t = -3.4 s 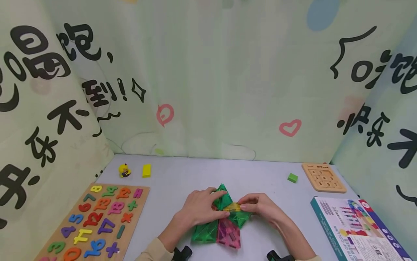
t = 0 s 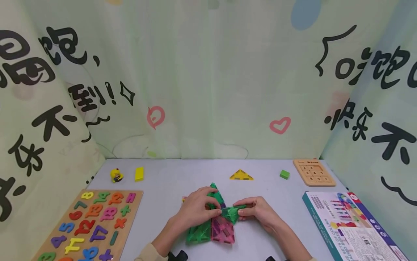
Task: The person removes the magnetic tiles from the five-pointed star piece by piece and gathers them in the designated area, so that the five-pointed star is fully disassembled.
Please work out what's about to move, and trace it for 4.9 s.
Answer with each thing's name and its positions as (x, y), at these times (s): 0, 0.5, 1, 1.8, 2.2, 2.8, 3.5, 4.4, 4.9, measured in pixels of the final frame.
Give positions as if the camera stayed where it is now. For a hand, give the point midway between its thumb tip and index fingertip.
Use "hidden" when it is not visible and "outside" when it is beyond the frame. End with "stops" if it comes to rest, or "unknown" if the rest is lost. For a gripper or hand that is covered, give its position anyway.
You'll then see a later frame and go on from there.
green triangular magnetic tile: (233, 213) (239, 199) (241, 188) stops
purple triangular magnetic tile: hidden (223, 212) (223, 212) (220, 211) (220, 211) (220, 211) (223, 208) (244, 207) (243, 204)
right hand: (241, 205) (248, 193) (252, 181) (231, 209) (231, 209) (230, 210) (229, 209) (252, 199) (235, 212)

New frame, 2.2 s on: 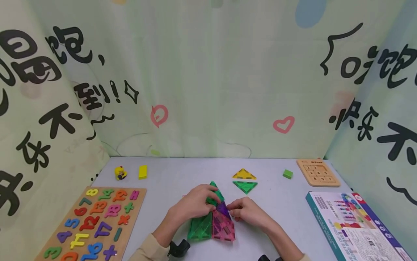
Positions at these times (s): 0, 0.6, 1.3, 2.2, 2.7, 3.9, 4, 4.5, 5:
purple triangular magnetic tile: (223, 210) (223, 209) (225, 207) (246, 206) stops
pink triangular magnetic tile: (228, 225) (228, 225) (228, 225) (228, 225) (228, 225) (226, 223) (226, 222) (261, 196) (273, 183)
left hand: (223, 204) (224, 203) (226, 204) (226, 209) (226, 211) (224, 214) stops
right hand: (234, 208) (232, 209) (231, 208) (255, 198) (237, 211) (234, 216) (235, 216) (266, 189) (281, 177)

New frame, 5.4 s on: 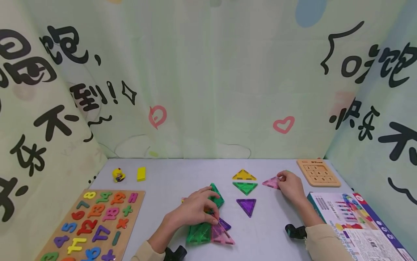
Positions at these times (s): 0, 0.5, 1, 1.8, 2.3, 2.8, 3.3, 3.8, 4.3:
pink triangular magnetic tile: (221, 236) (221, 236) (221, 236) (221, 236) (223, 234) (233, 227) (261, 211) (272, 197) (270, 197)
right hand: (283, 178) (282, 180) (244, 202) (228, 229) (231, 227) (242, 222) (268, 204) (280, 192) (274, 192)

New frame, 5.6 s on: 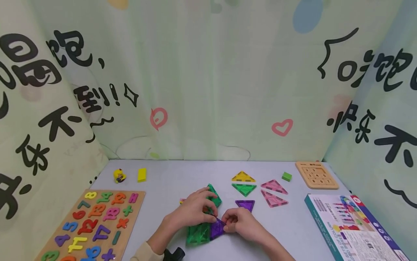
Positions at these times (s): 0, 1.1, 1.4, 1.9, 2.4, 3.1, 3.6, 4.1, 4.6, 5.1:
purple triangular magnetic tile: (217, 228) (268, 217) stops
green triangular magnetic tile: (215, 197) (215, 197) (215, 197) (213, 198) (215, 197) (215, 194) (219, 189) (217, 178) (212, 176) (214, 176)
left hand: (222, 217) (220, 196) stops
right hand: (228, 224) (279, 212) (260, 204) (220, 197) (222, 192) (224, 188) (227, 181) (226, 171) (222, 168) (217, 190)

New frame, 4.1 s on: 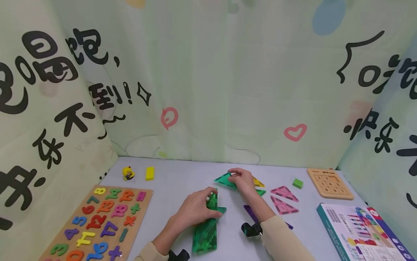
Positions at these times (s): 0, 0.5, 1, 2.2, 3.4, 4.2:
green triangular magnetic tile: (212, 202) (212, 202) (212, 202) (214, 202) (220, 193) (222, 189)
right hand: (234, 174) (231, 171) (225, 193) (221, 201) (230, 190) (234, 184)

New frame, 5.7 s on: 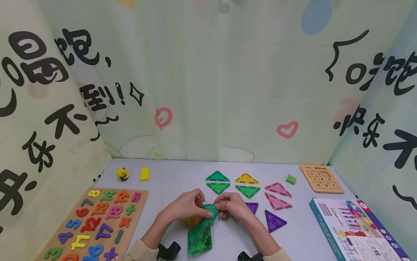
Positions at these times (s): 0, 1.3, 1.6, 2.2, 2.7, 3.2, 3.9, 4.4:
green triangular magnetic tile: (210, 212) (219, 203) stops
pink triangular magnetic tile: hidden (198, 209) (199, 209) (200, 209) (200, 207) (200, 204) (187, 181) (190, 176)
left hand: (214, 205) (208, 207) (208, 207) (208, 206) (208, 204) (208, 201) (196, 180) (198, 173)
right hand: (220, 202) (217, 207) (209, 212) stops

